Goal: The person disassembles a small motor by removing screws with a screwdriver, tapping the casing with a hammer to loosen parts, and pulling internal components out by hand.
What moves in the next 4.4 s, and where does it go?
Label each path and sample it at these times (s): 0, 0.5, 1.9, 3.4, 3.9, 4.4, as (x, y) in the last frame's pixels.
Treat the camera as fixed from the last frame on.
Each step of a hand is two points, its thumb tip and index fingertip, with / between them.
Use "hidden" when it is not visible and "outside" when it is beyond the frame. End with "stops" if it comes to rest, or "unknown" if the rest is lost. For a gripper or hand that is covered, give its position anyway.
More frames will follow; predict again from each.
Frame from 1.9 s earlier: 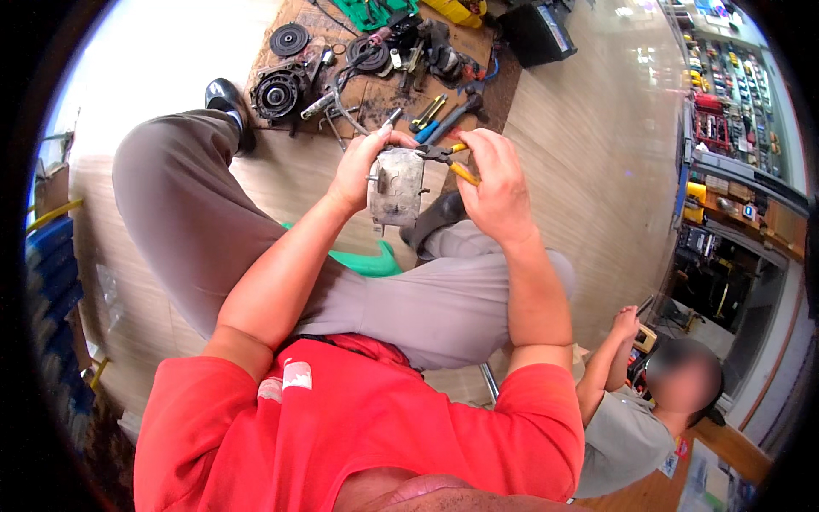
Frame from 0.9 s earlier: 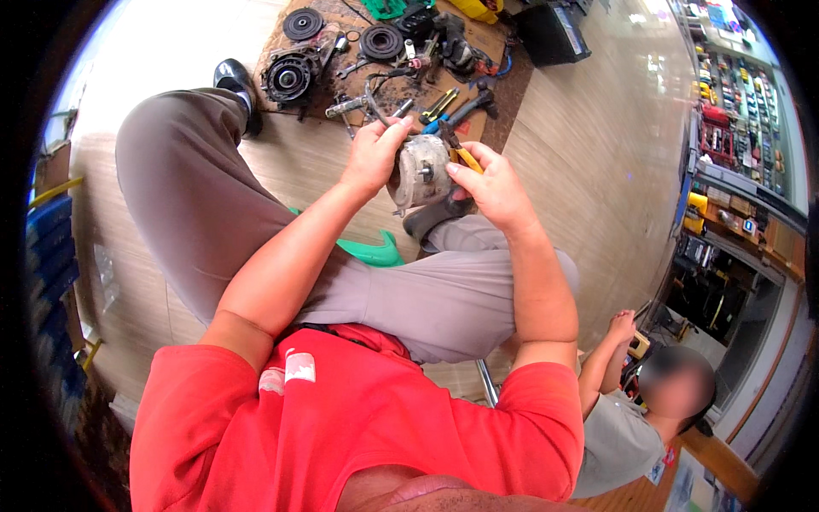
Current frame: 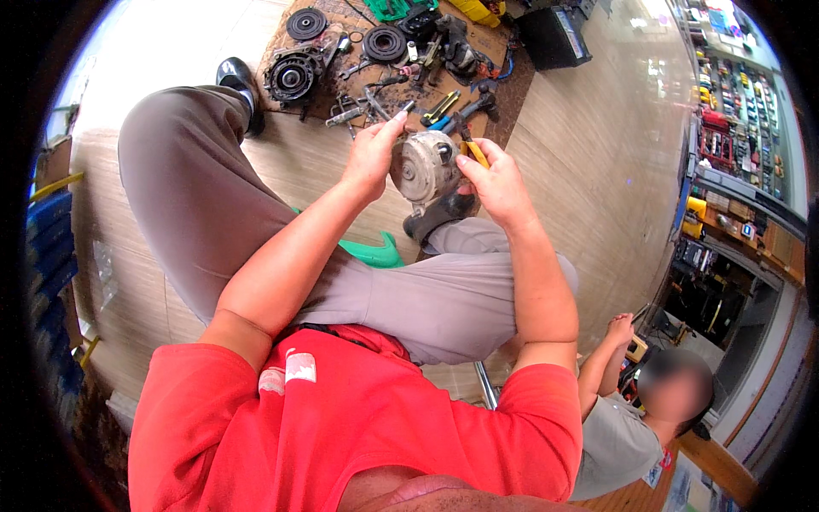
left hand: (400, 115)/(411, 130) (397, 114)/(411, 128) (385, 116)/(405, 124) (377, 120)/(401, 129) stops

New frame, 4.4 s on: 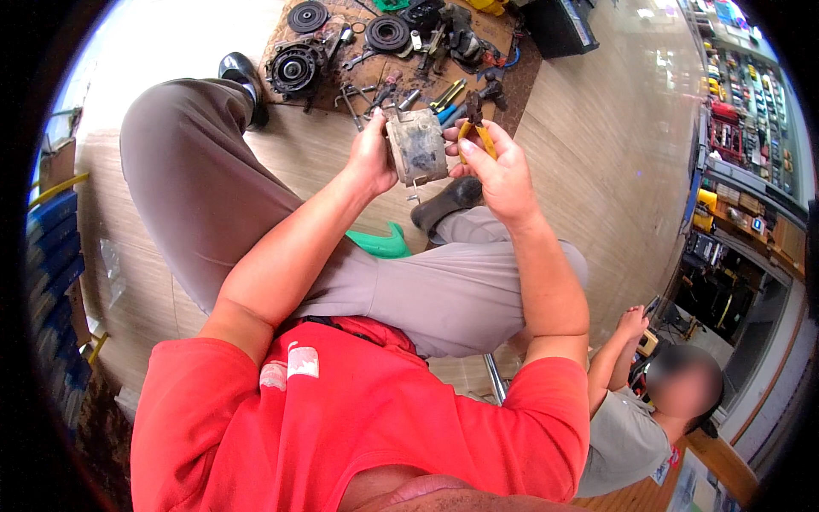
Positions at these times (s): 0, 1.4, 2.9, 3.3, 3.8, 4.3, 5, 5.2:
small grey metal motor: (417, 147) (416, 184) (394, 184) (390, 177) (384, 169) (415, 157) (394, 155) (391, 159)
yellow-handled pliers: (475, 127) (469, 135) (426, 83) stops
blue-handled screwdriver: (449, 111) (449, 111) (449, 111) (453, 103) (458, 93) (480, 93) (363, 139) (368, 146)
left hand: (379, 108)/(428, 116) (392, 131)/(419, 149) (365, 138)/(386, 152) (368, 130)/(390, 143) (378, 116)/(398, 131) (394, 104)/(417, 123) (359, 120)/(375, 132) (366, 121)/(375, 140)
right hand: (464, 141)/(456, 124) (465, 143)/(476, 141) (442, 82)/(457, 87) (428, 114)/(449, 104) (421, 118)/(455, 104) (474, 104)/(476, 100) (409, 140)/(417, 149) (398, 150)/(410, 158)

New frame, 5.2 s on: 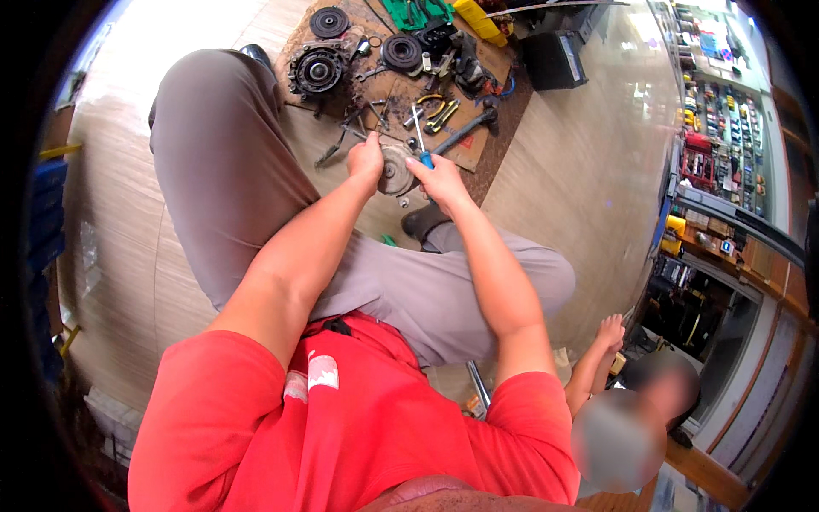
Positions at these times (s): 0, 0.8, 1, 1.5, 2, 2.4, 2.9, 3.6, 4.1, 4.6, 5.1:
small grey metal motor: (395, 170) (405, 116) (391, 122) (382, 129) stops
blue-handled screwdriver: (424, 151) (419, 136) (407, 132) (399, 121) (428, 104) (430, 104) (425, 99) (426, 95) (430, 88) (432, 97) (430, 97)
left hand: (374, 132)/(378, 151) (382, 105)/(385, 102) (366, 121)/(371, 118) (384, 135)/(371, 133) (395, 141)/(360, 134) stops
right hand: (407, 162)/(415, 172) (424, 118)/(414, 125) (405, 118)/(401, 126) (387, 119)/(392, 135) (431, 154)/(439, 138) (440, 160)/(442, 147) (434, 157)/(435, 142) (437, 153)/(436, 139) (441, 147)/(439, 134) (444, 150)/(442, 142) (443, 151)/(439, 141)

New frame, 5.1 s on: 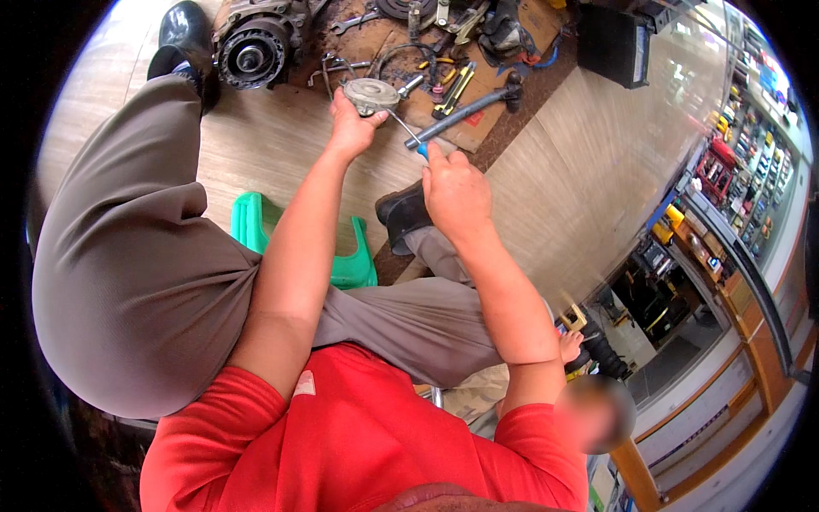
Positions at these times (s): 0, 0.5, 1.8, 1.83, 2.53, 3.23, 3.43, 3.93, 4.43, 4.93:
left hand: (387, 115)/(339, 87) (386, 118)/(341, 84) (381, 116)/(344, 82) (382, 116)/(345, 82) (393, 115)/(341, 84) (387, 116)/(355, 78) (384, 127)/(347, 91) (380, 112)/(345, 95) (362, 86)/(375, 92) (384, 93)/(378, 86)

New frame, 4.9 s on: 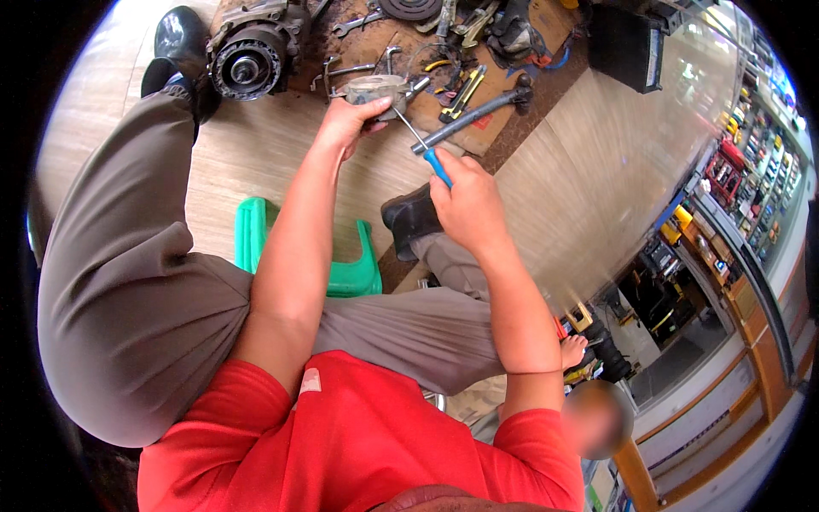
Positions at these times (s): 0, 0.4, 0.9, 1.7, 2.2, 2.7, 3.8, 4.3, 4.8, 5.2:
blue-handled screwdriver: (426, 150) (435, 149) (427, 148) (430, 149) (418, 162) (416, 175) (411, 174) (413, 175) stops
left hand: (389, 98)/(383, 89) (401, 115)/(380, 92) (404, 116)/(382, 93) (404, 118)/(366, 87) (395, 129)/(362, 89) (401, 132)/(365, 90) (398, 129)/(366, 87) stops
right hand: (437, 179)/(439, 154) (446, 178)/(448, 149) (436, 178)/(439, 151) (439, 178)/(442, 153) (427, 182)/(431, 162) (417, 200)/(427, 174) (412, 202)/(421, 175) (412, 197)/(422, 174) (414, 197)/(421, 172) (419, 192)/(425, 171)

